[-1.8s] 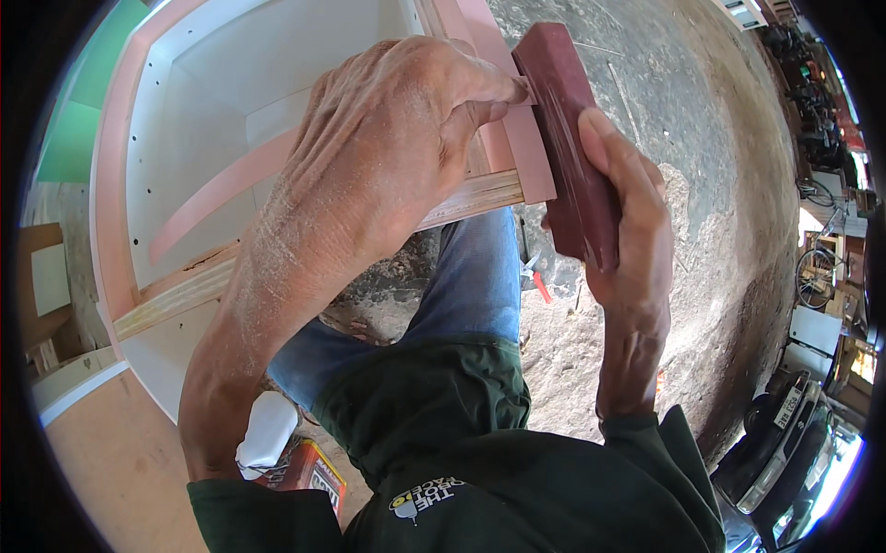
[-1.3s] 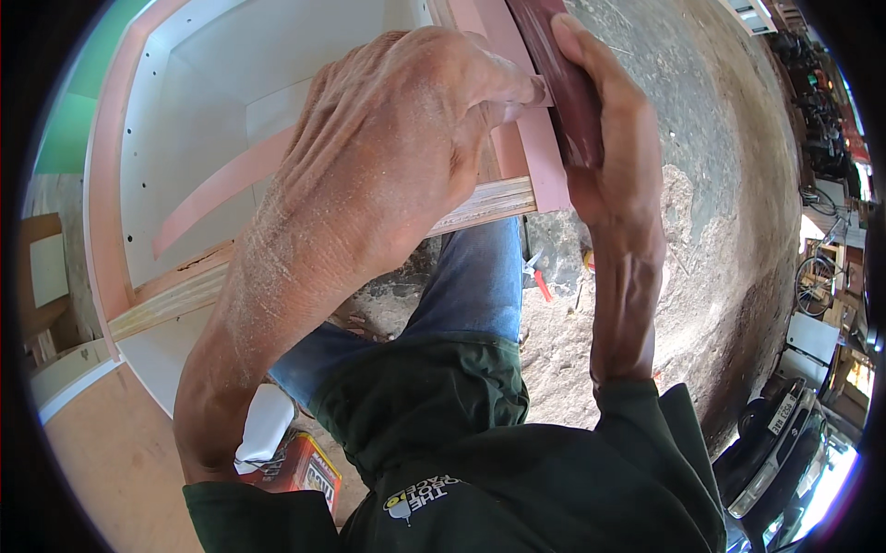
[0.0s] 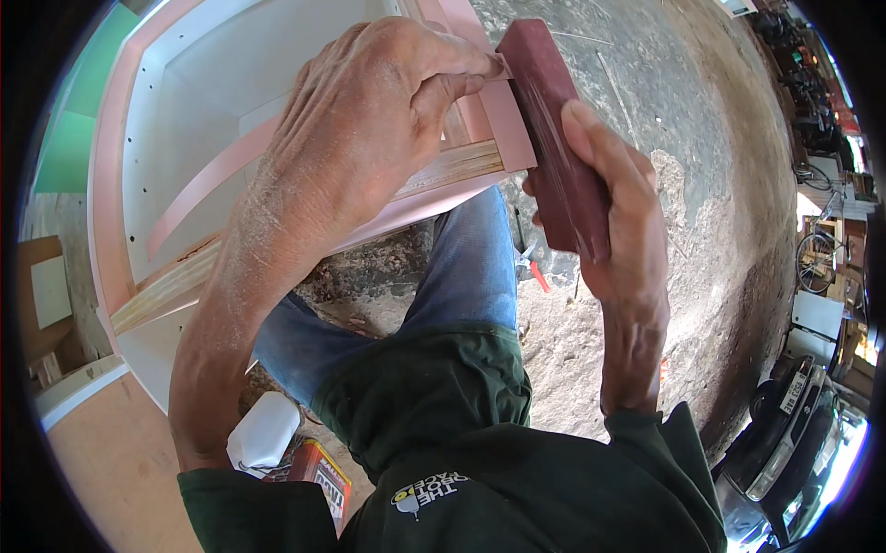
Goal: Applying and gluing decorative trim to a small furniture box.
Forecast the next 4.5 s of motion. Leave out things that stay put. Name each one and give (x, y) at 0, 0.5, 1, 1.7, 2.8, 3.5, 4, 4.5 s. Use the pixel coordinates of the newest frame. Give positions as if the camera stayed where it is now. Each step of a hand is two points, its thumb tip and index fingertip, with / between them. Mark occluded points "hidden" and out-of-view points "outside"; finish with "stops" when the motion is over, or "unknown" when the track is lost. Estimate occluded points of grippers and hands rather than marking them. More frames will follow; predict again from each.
pink trim strip: (249, 147) (250, 149) (268, 135) (162, 275) (147, 204) (168, 268) (174, 265) (226, 245)
maroon and white sanding block: (556, 138) (557, 140) (503, 94) (519, 222) stops
left hand: (436, 72)/(465, 60) (461, 81)/(484, 71) (428, 86)/(474, 60) (561, 298)/(714, 148) (571, 279)/(589, 223) (142, 310)/(121, 284) (140, 307)/(133, 289) (134, 322)/(124, 302)
right hand: (577, 114)/(534, 121) (577, 111)/(535, 109) (504, 81)/(495, 112) (703, 153)/(648, 133) (229, 227)/(226, 161) (233, 250)/(223, 219) (243, 251)/(230, 214) (281, 236)/(238, 190)

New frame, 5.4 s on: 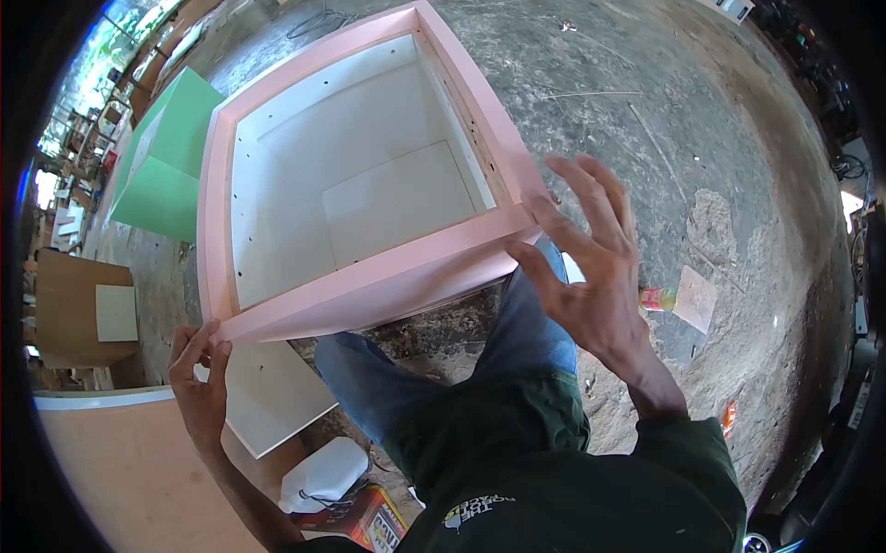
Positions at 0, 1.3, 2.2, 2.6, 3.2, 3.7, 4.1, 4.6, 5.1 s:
pink trim strip: (381, 267) (385, 267) (370, 273) (385, 275) (391, 287) (394, 272) (394, 274) (364, 276) (296, 269)
left hand: (224, 349)/(215, 322) (498, 246)/(515, 208) (237, 345)/(230, 322) (230, 350)/(226, 325) (220, 362)/(221, 337) (220, 353)/(215, 328) (218, 353)/(212, 335) (220, 346)/(213, 331) (224, 341)/(221, 331)
right hand: (510, 256)/(514, 194) (522, 310)/(524, 296) (539, 266)/(537, 223) (547, 254)/(533, 206) (543, 253)/(534, 214) (548, 266)/(532, 209) (540, 260)/(521, 212) (500, 256)/(489, 216) (451, 162)/(421, 137)

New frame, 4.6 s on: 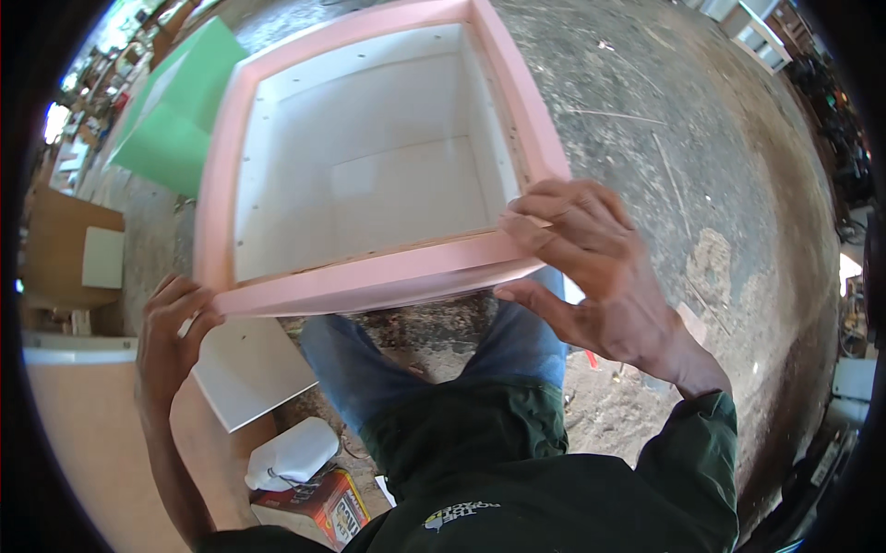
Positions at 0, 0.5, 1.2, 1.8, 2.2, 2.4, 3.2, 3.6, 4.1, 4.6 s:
pink trim strip: (381, 268) (288, 278) (503, 384) (398, 431) (421, 426) (458, 422) stops
plastic glue bottle: (647, 329) (647, 329) (647, 329) (647, 329) (647, 329) (647, 329) (647, 329) (647, 329) (620, 345) hidden
flat wooden glue spreader: (691, 324) (691, 324) (691, 324) (691, 324) (691, 324) (691, 324) (678, 333) (665, 345) (647, 357) (634, 349)
left hand: (211, 315)/(206, 299) (216, 312)/(214, 300) (377, 411)/(385, 403) (339, 454)/(345, 462) (331, 424)/(329, 427) (339, 396)/(335, 394) (550, 356)/(553, 342) (609, 345)/(625, 318) (600, 361)/(621, 336) (597, 359)/(605, 337)
right hand: (521, 271)/(519, 230) (504, 173)/(480, 141) (584, 359)/(580, 360) (457, 391)/(463, 388) (470, 378)/(477, 363) (618, 343)/(651, 317) (690, 308)/(678, 328) (678, 336)/(655, 354) (663, 347)/(637, 366) (635, 358)/(627, 346)

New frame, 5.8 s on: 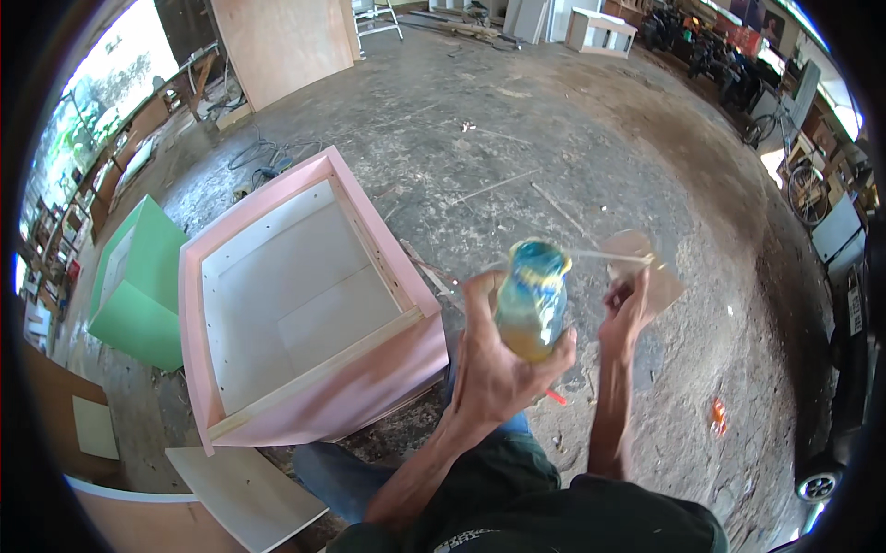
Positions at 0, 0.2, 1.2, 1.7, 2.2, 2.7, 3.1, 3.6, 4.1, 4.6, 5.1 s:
plastic glue bottle: (530, 307) (530, 324) (511, 305) (580, 297) (394, 433) (407, 428) (430, 419) (436, 420) (441, 420) (443, 419) (448, 418)
flat wooden glue spreader: (642, 271) (657, 222) (700, 281) (563, 269) (571, 352) (508, 390) (511, 384) (512, 377) (513, 370) stops
left hand: (571, 332)/(523, 281) (555, 339)/(518, 300) (552, 301)/(521, 271) (606, 334)/(545, 275) (419, 464)/(374, 414) (369, 473)/(367, 411) (373, 460)/(384, 403) (365, 459)/(387, 402) (372, 458)/(392, 403) stops
right hand: (644, 262)/(632, 261) (655, 234)/(651, 238) (714, 328)/(716, 310) (611, 311)/(592, 301) (599, 342)/(586, 325) (515, 373)/(499, 359) (517, 383)/(499, 362) (514, 377)/(497, 369) (514, 369)/(498, 361) (508, 362)/(496, 360) (508, 361)/(493, 357)

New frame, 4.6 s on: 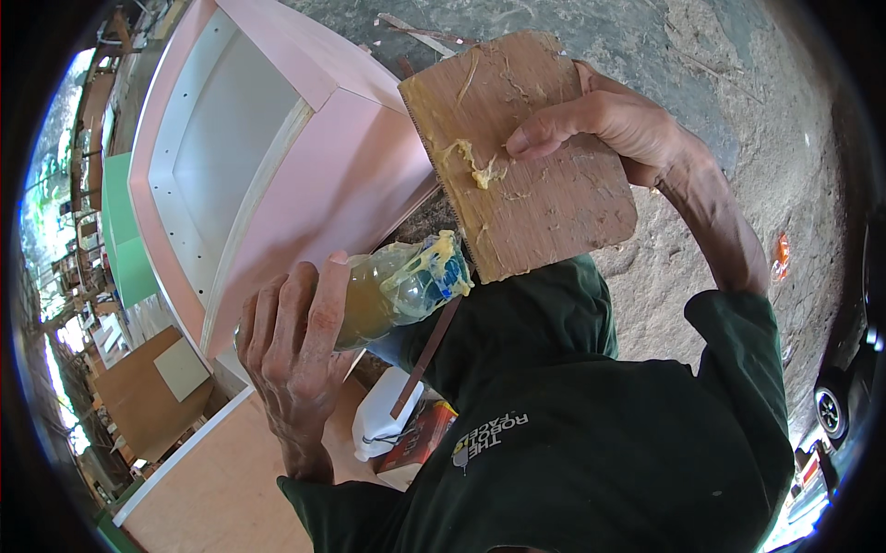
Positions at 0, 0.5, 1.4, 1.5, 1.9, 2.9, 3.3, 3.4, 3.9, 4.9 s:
plastic glue bottle: (388, 290) (390, 291) (435, 206) (449, 182) (483, 128) (433, 209) (277, 402) (282, 385) (312, 333) (139, 161)
flat wooden glue spreader: (519, 158) (519, 155) (582, 135) (608, 138) (664, 153) hidden outside outside outside (327, 138)
pink furniture box: (266, 166) (266, 166) (266, 166) (266, 166) (266, 166) (266, 166) (266, 166) (266, 166) (266, 166) (304, 95)
left hand: (349, 315)/(337, 254) (352, 316)/(340, 252) (400, 259)/(386, 172) (420, 234)/(405, 143) (456, 181)/(438, 87) (478, 254)/(391, 180) (300, 382)/(256, 377) (303, 369)/(260, 362) (344, 322)/(282, 308) (135, 154)/(129, 147)
right hand: (520, 150)/(503, 144) (520, 148)/(497, 140) (591, 145)/(571, 119) (619, 145)/(599, 108) (677, 165)/(653, 99) unknown

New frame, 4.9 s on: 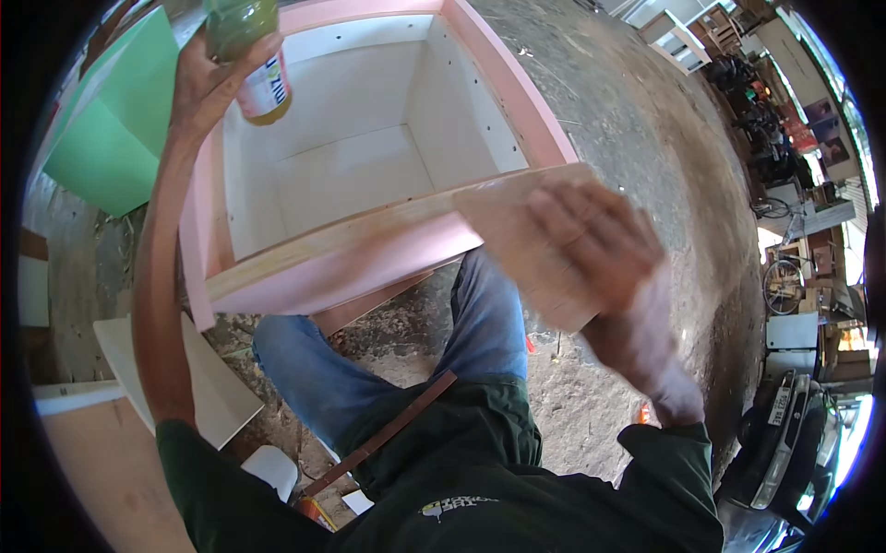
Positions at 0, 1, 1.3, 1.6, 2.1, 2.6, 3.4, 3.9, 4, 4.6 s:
plastic glue bottle: (249, 48) (243, 53) (246, 52) (248, 50) (258, 57) (261, 73) (267, 84) (265, 90) (266, 91) (271, 96)
flat wooden glue spreader: (540, 246) (519, 259) (520, 257) (516, 260) (611, 194) (605, 158) (566, 135) (568, 135) (574, 131) (576, 125)
pink furniture box: (367, 152) (384, 158) (386, 158) (386, 157) (376, 153) (374, 161) (377, 169) stops
left hand: (263, 39)/(254, 23) (261, 67)/(250, 41) (264, 70)/(254, 43) (266, 69)/(256, 41) (277, 72)/(264, 41) (272, 70)/(261, 44) (286, 67)/(264, 28) (301, 51)/(264, 5) unknown
right hand: (557, 263)/(536, 202) (527, 295)/(519, 223) (524, 291)/(513, 220) (517, 296)/(510, 230) (605, 239)/(601, 194) (609, 165)/(613, 136) (557, 134)/(578, 131) (549, 117)/(578, 116) (533, 116)/(565, 115) (558, 99)/(592, 98)

